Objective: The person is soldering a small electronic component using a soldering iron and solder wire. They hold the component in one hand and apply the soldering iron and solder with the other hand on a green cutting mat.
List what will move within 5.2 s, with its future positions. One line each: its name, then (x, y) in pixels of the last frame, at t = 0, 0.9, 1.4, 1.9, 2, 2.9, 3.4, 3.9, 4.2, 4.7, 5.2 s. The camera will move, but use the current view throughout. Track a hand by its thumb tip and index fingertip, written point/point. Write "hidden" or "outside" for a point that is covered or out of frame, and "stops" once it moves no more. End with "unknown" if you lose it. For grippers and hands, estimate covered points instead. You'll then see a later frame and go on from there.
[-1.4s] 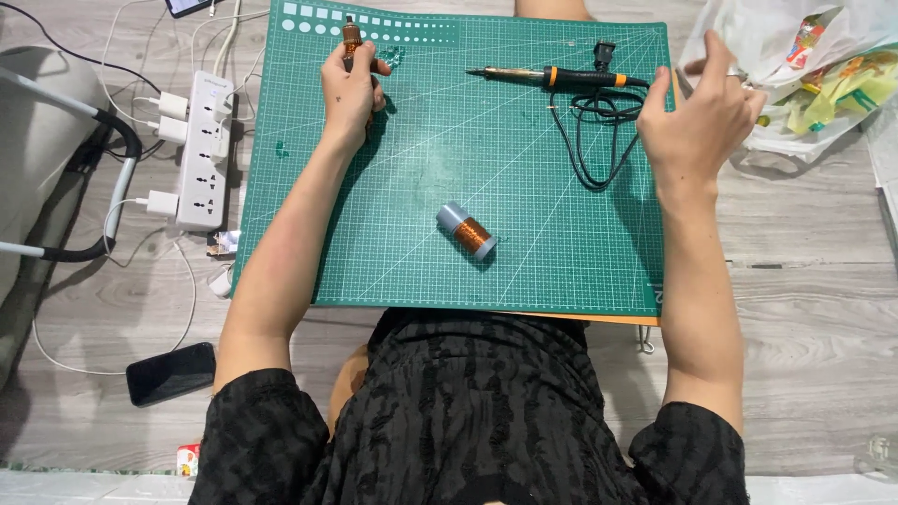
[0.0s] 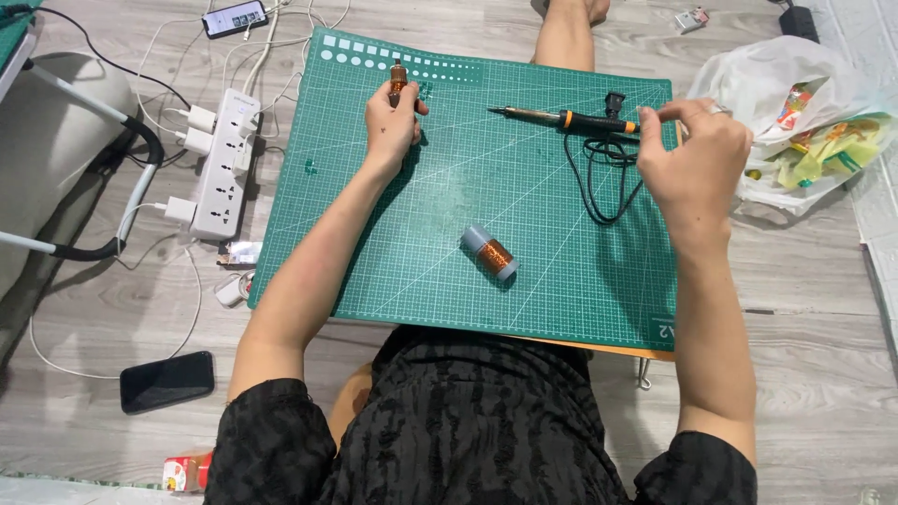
small tool wrapped with copper wire: (397, 84) (398, 85) (460, 128) (495, 167) (486, 154) (529, 210) (530, 208) (527, 172) (526, 171) (525, 165) (534, 195)
left hand: (413, 85)/(419, 90) (414, 86)/(418, 93) (482, 126)/(478, 120) (514, 165)/(502, 165) (513, 156)/(496, 159) (510, 216)/(517, 196) (512, 198)/(531, 200) (507, 172)/(533, 159) (504, 171)/(523, 153) (514, 174)/(515, 142) (508, 187)/(534, 185)
right hand: (648, 115)/(658, 122) (727, 124)/(708, 149) (589, 185)/(585, 177) (529, 180)/(522, 171) (532, 177)/(522, 170) (548, 166)/(544, 163) (562, 161)/(556, 166) (544, 176)/(535, 183) (546, 178)/(536, 181) (550, 188)/(528, 188) (558, 190)/(537, 173)

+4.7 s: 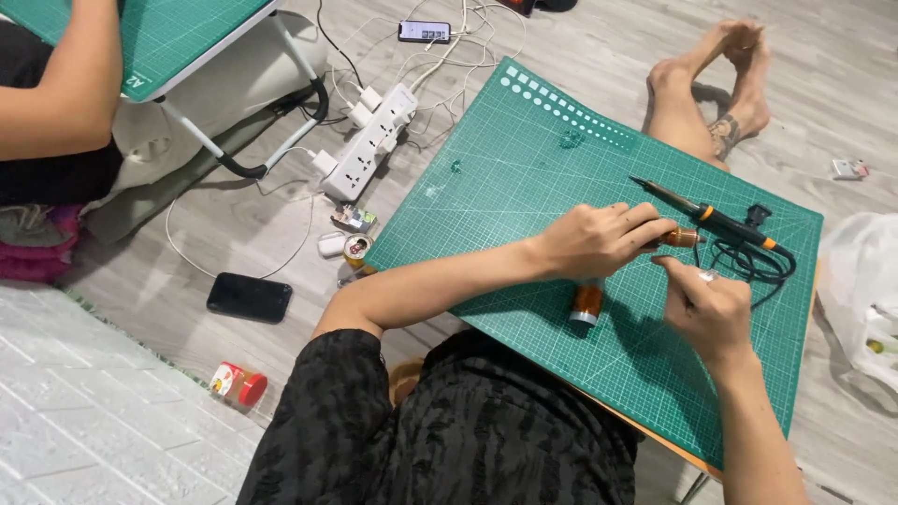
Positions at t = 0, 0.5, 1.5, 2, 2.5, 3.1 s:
small tool wrapped with copper wire: (671, 238) (666, 269) (666, 264) (671, 255) (667, 243) (668, 237)
left hand: (655, 243)/(671, 214) (640, 253)/(671, 259) (655, 259)/(677, 244) (655, 255)/(678, 238) (651, 251)/(666, 229) (648, 246)/(665, 220)
right hand: (681, 268)/(660, 260) (687, 273)/(672, 250) (687, 262)/(687, 265) (680, 260)/(680, 263) (684, 260)/(670, 254) (687, 263)/(674, 252)

